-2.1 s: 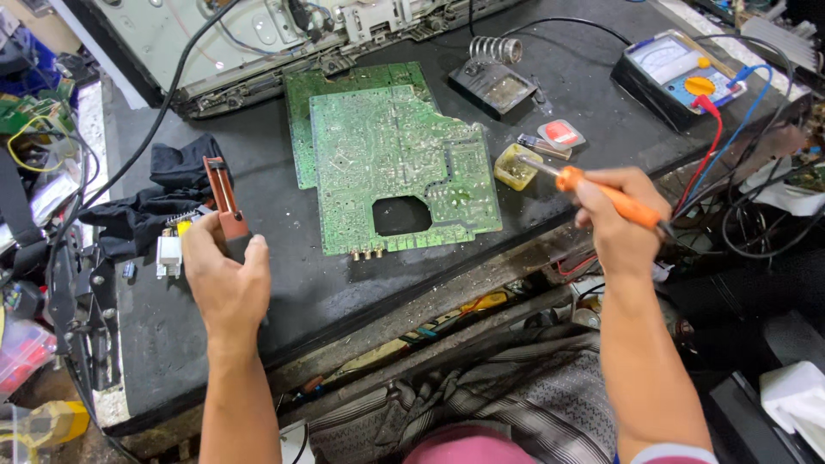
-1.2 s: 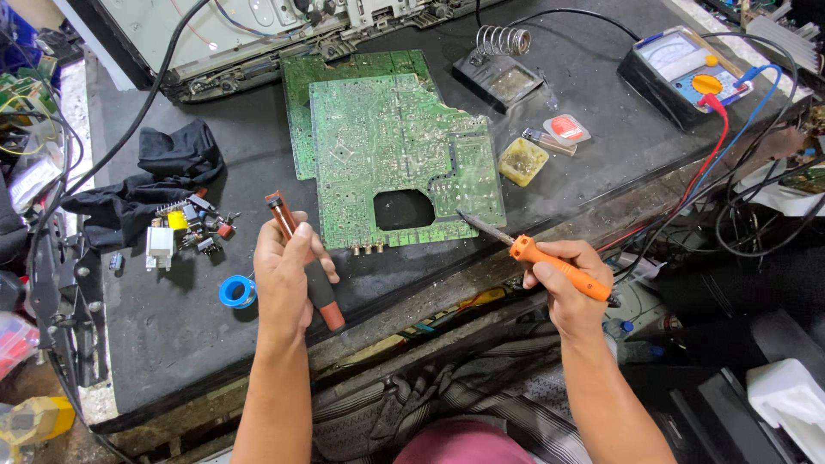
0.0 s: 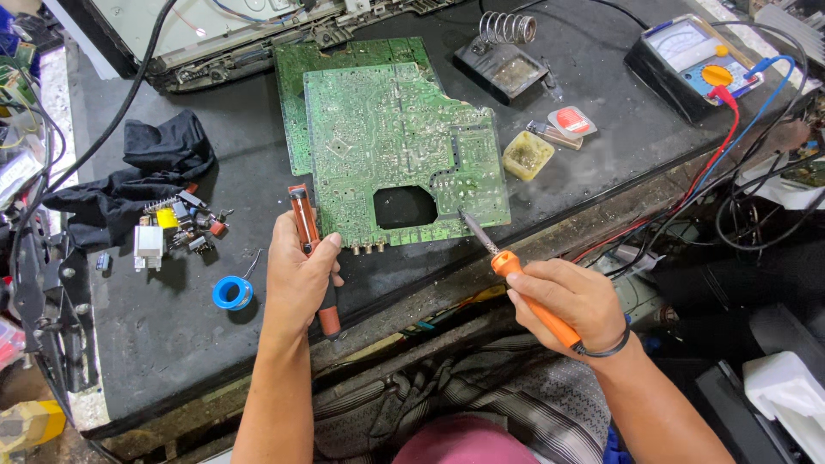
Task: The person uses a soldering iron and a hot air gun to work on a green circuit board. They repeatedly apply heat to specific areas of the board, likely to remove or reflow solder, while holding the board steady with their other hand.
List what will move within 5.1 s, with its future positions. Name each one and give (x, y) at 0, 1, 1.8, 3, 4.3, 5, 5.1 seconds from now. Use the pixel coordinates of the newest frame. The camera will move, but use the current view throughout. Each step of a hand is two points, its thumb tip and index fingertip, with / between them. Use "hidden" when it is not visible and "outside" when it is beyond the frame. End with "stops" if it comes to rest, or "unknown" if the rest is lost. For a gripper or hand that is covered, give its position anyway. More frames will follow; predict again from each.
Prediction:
orange-handled soldering iron: (518, 280) (499, 288) (497, 289) (507, 285) (516, 282) stops
red and black desoldering pump: (313, 258) (315, 258) (315, 259) (313, 261) (312, 262) (304, 275) (321, 263)
left hand: (332, 236)/(314, 215) (334, 236)/(317, 216) (335, 236)/(319, 218) (329, 237)/(314, 218) (318, 230)/(313, 216) (310, 262)/(311, 235) (337, 262)/(341, 233)
right hand: (515, 293)/(510, 288) (493, 300)/(492, 294) (490, 301)/(489, 297) (498, 294)/(496, 288) (513, 295)/(505, 287) stops

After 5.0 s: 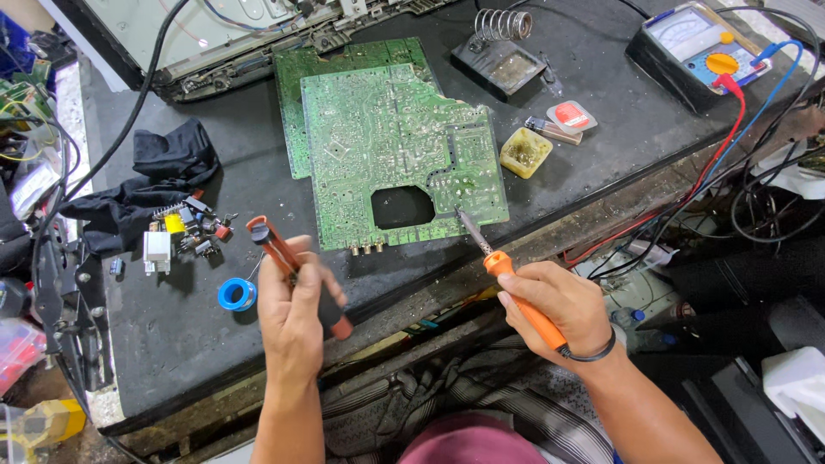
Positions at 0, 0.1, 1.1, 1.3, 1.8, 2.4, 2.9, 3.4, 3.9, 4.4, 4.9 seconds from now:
orange-handled soldering iron: (509, 280) (510, 280) (511, 281) (510, 282) (510, 281) (562, 292) (533, 268) (552, 245) (544, 246) (535, 261) (530, 264)
red and black desoldering pump: (300, 276) (316, 264) (407, 165) (422, 136) (441, 130) (435, 184) (386, 247) (358, 195) (360, 186) (359, 191) (389, 169)
left hand: (306, 263)/(307, 236) (331, 263)/(335, 234) (428, 172)/(433, 148) (444, 141)/(442, 115) (459, 140)/(463, 118) (458, 194)/(461, 177) (372, 229)/(408, 238) (370, 190)/(362, 167) (369, 180)/(363, 161) (369, 184)/(368, 166) (411, 168)/(407, 144)
right hand: (506, 295)/(498, 287) (505, 296)/(498, 288) (507, 297)/(497, 286) (508, 296)/(497, 283) (506, 294)/(495, 282) (546, 312)/(558, 296) (524, 286)/(525, 270) (554, 244)/(558, 239) (547, 246)/(549, 236) (534, 264)/(541, 253) (526, 271)/(542, 254)

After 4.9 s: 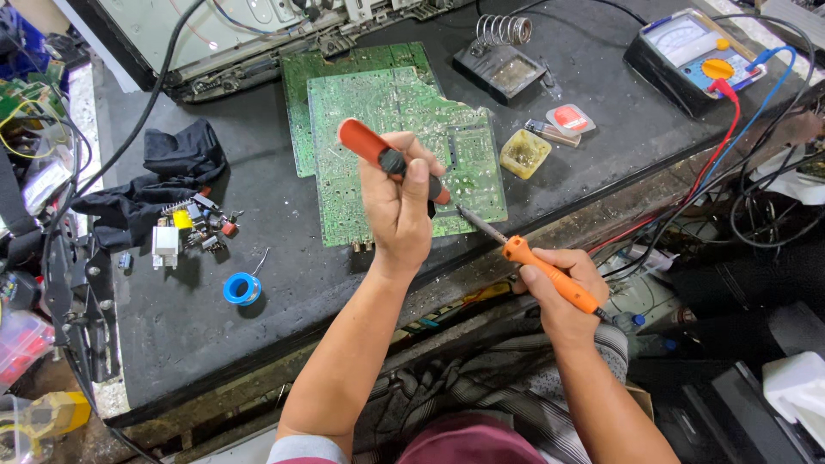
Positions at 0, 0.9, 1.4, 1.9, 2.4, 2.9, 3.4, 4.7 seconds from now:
orange-handled soldering iron: (531, 262) (559, 261) (546, 254) (541, 257) stops
red and black desoldering pump: (396, 164) (393, 230) (393, 236) (398, 231) (405, 232) (407, 229) (409, 230) (414, 232)
left hand: (417, 163)/(414, 141) (405, 239)/(413, 251) (387, 217)/(406, 201) (417, 225)/(412, 204) (424, 235)/(423, 214) (426, 236)/(426, 217) (428, 239)/(424, 223) (431, 239)/(428, 226)
right hand: (527, 269)/(543, 252) (557, 268)/(568, 256) (542, 258)/(554, 245) (535, 263)/(550, 249) (537, 266)/(554, 251) (522, 271)/(535, 258) (532, 268)/(545, 252) (535, 270)/(550, 251)

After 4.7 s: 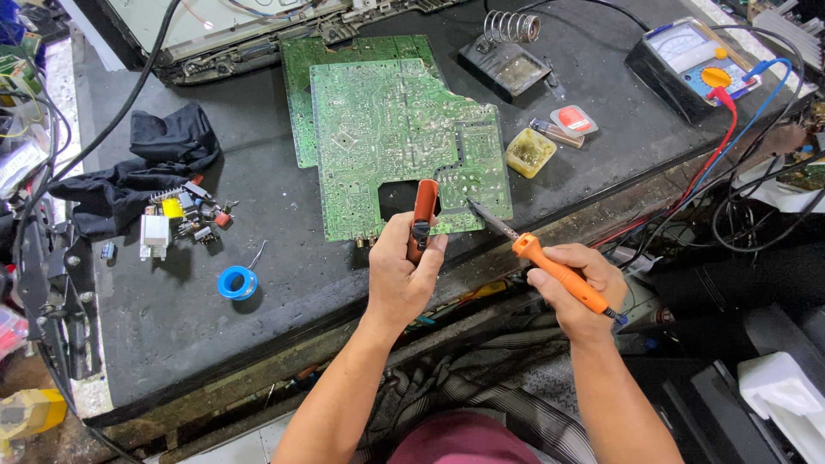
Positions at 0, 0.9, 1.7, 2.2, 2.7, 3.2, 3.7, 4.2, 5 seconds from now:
right hand: (539, 269)/(555, 251) (549, 256)/(560, 244) (539, 254)/(555, 241) (538, 258)/(555, 244) (537, 261)/(553, 242) (530, 267)/(546, 251) (524, 277)/(534, 260) (531, 271)/(548, 255) (526, 277)/(535, 262)

